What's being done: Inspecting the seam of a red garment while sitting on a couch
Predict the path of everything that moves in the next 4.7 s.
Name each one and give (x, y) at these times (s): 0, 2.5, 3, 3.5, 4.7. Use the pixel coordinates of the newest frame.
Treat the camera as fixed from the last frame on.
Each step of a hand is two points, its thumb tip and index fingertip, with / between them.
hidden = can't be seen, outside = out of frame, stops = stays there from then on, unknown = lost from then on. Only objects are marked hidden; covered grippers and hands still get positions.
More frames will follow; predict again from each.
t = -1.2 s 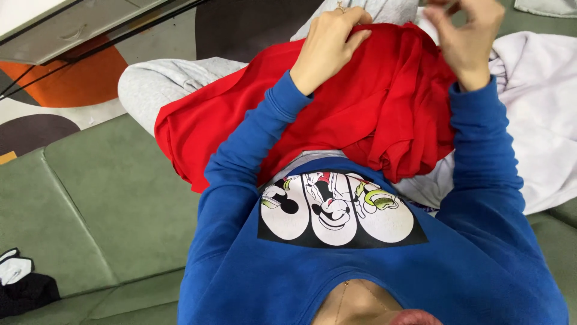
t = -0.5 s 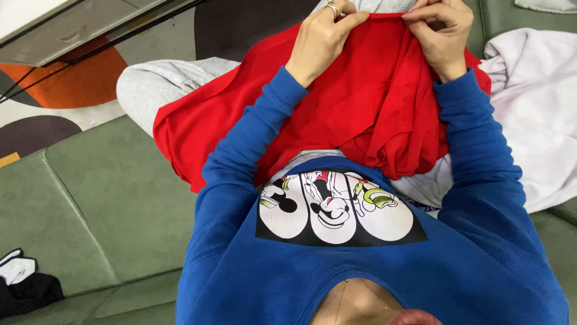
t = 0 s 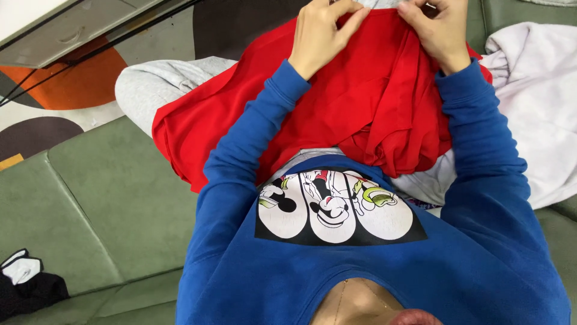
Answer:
left hand: (363, 12)/(360, 8) (365, 16)/(390, 9) (364, 15)/(390, 6) (362, 18)/(389, 7) outside/(378, 4)

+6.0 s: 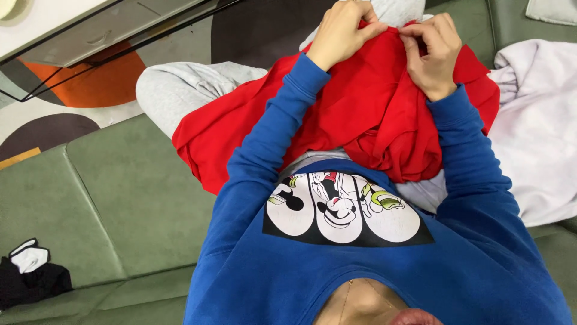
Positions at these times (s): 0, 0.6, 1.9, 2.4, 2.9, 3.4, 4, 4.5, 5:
left hand: (385, 26)/(368, 31) (377, 25)/(367, 29) (372, 23)/(367, 7) (364, 15)/(367, 15) (384, 19)/(370, 17) (384, 25)/(375, 30) (385, 47)/(380, 50) (352, 33)/(368, 23) (352, 19)/(369, 12)
right hand: (404, 27)/(404, 31) (404, 26)/(404, 31) (422, 30)/(440, 30) (424, 30)/(442, 34) (423, 31)/(442, 35) (422, 29)/(435, 41) (414, 49)/(434, 53) (424, 38)/(439, 42) (428, 31)/(445, 39)

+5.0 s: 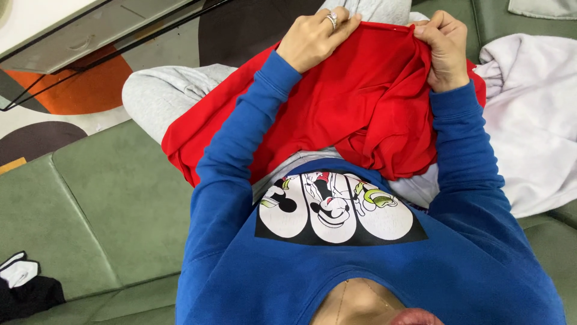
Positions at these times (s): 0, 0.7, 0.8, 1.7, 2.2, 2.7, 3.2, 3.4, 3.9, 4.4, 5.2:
red garment: (344, 99) (343, 99) (343, 99) (344, 114) (344, 117) (344, 114) (343, 104) (343, 102) (343, 101) (343, 103) (344, 118)
left hand: (338, 20)/(355, 13) (370, 20)/(352, 21) (371, 19)/(357, 17) (366, 52)/(363, 56) (373, 65)/(369, 64) (364, 61)/(363, 51) (336, 32)/(343, 23) (331, 30)/(345, 26) (358, 30)/(346, 32) (358, 32)/(351, 34) (366, 62)/(359, 66)
right hand: (414, 30)/(431, 38) (409, 30)/(425, 37) (403, 33)/(418, 40) (402, 54)/(419, 57) (386, 59)/(401, 68) (397, 51)/(415, 54) (404, 35)/(419, 41) (405, 34)/(420, 39) (405, 34)/(419, 40) (400, 34)/(414, 43) (394, 60)/(410, 64)

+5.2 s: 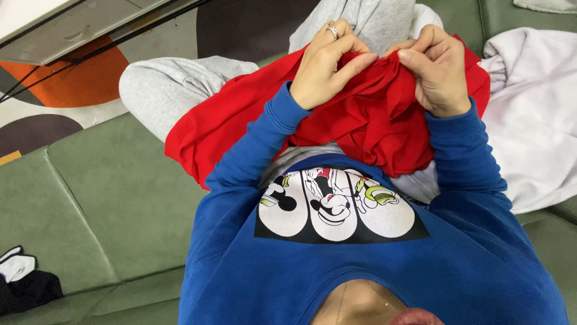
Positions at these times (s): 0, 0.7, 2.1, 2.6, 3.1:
left hand: (371, 54)/(364, 59) (372, 62)/(363, 64) (343, 73)/(345, 67) (340, 81)/(342, 76) (339, 83)/(341, 79)

